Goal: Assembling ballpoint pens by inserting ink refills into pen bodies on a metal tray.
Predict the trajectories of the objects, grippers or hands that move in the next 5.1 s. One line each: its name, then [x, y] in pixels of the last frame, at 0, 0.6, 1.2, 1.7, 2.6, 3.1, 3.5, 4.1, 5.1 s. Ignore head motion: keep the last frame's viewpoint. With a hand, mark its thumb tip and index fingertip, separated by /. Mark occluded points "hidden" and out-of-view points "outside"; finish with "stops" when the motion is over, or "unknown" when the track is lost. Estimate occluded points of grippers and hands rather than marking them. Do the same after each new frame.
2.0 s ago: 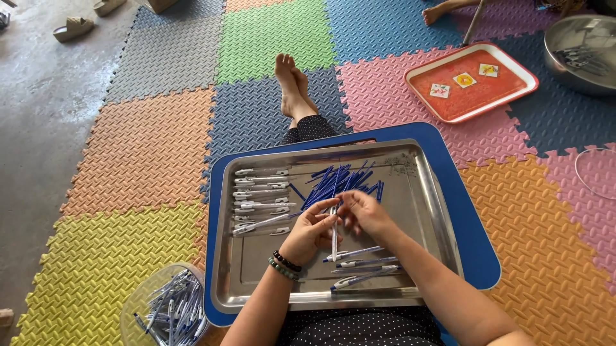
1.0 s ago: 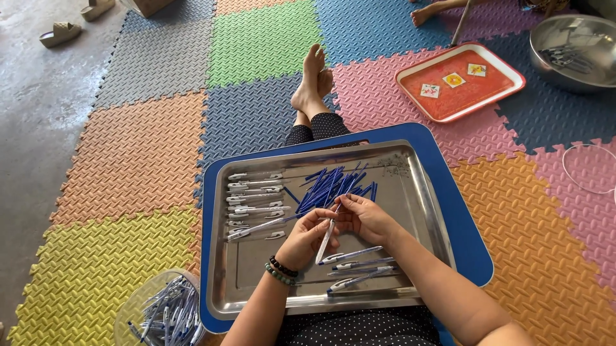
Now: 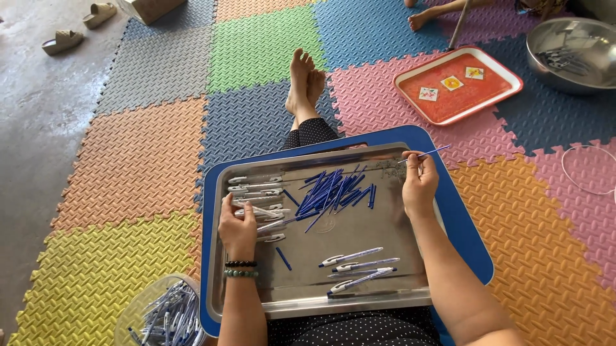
white and clear pen body: [351, 256] [351, 256] [354, 243] [346, 244] [320, 232] [328, 235] [329, 235] [329, 226] [326, 227]
blue ink refill: [424, 154] [406, 158] [389, 165] [382, 169] [341, 202] [342, 200] [343, 198] [545, 22] [342, 195]
left hand: [249, 202]/[232, 193] [306, 215]/[302, 207] [353, 249]/[353, 241] [330, 258]/[325, 244] [311, 213]/[317, 206] [327, 227]/[324, 207] [330, 232]/[326, 207] [330, 228]/[333, 208] [327, 225]/[325, 208]
right hand: [412, 154]/[405, 154] [394, 163]/[386, 164] [379, 173]/[372, 174] [373, 173]/[366, 178] [333, 214]/[333, 209] [329, 214]/[331, 210] [331, 212]/[333, 210] [517, 37]/[509, 39] [326, 210]/[329, 208]

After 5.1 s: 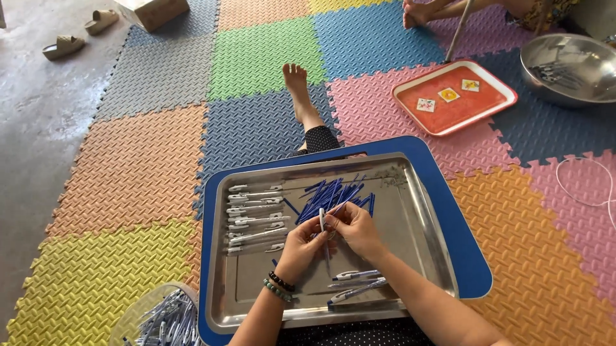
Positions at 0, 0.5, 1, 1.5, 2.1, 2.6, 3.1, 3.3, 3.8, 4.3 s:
white and clear pen body: [324, 235] [323, 230] [319, 228] [322, 229] [322, 235] [331, 243] [327, 250] [327, 247] [323, 251] [322, 237]
blue ink refill: [342, 204] [349, 206] [347, 211] [345, 215] [340, 213] [335, 220] [356, 213] [350, 218] [341, 219] hidden
blue ink refill: hidden hidden hidden hidden hidden hidden hidden hidden [362, 199] [341, 212]
left hand: [325, 234]/[323, 217] [326, 231]/[321, 211] [319, 230]/[315, 210] [321, 231]/[314, 211] [321, 232]/[317, 213] [331, 249]/[333, 229] [328, 254]/[333, 227] [326, 248]/[332, 232] [323, 252]/[330, 237] [320, 240]/[325, 224]
right hand: [325, 219]/[328, 217] [326, 216]/[328, 213] [324, 219]/[327, 215] [323, 225]/[325, 219] [334, 214]/[345, 196] [336, 206]/[337, 213] [376, 181]/[369, 184] [364, 185]/[357, 189] [371, 180]/[370, 183] [334, 213]/[335, 218]

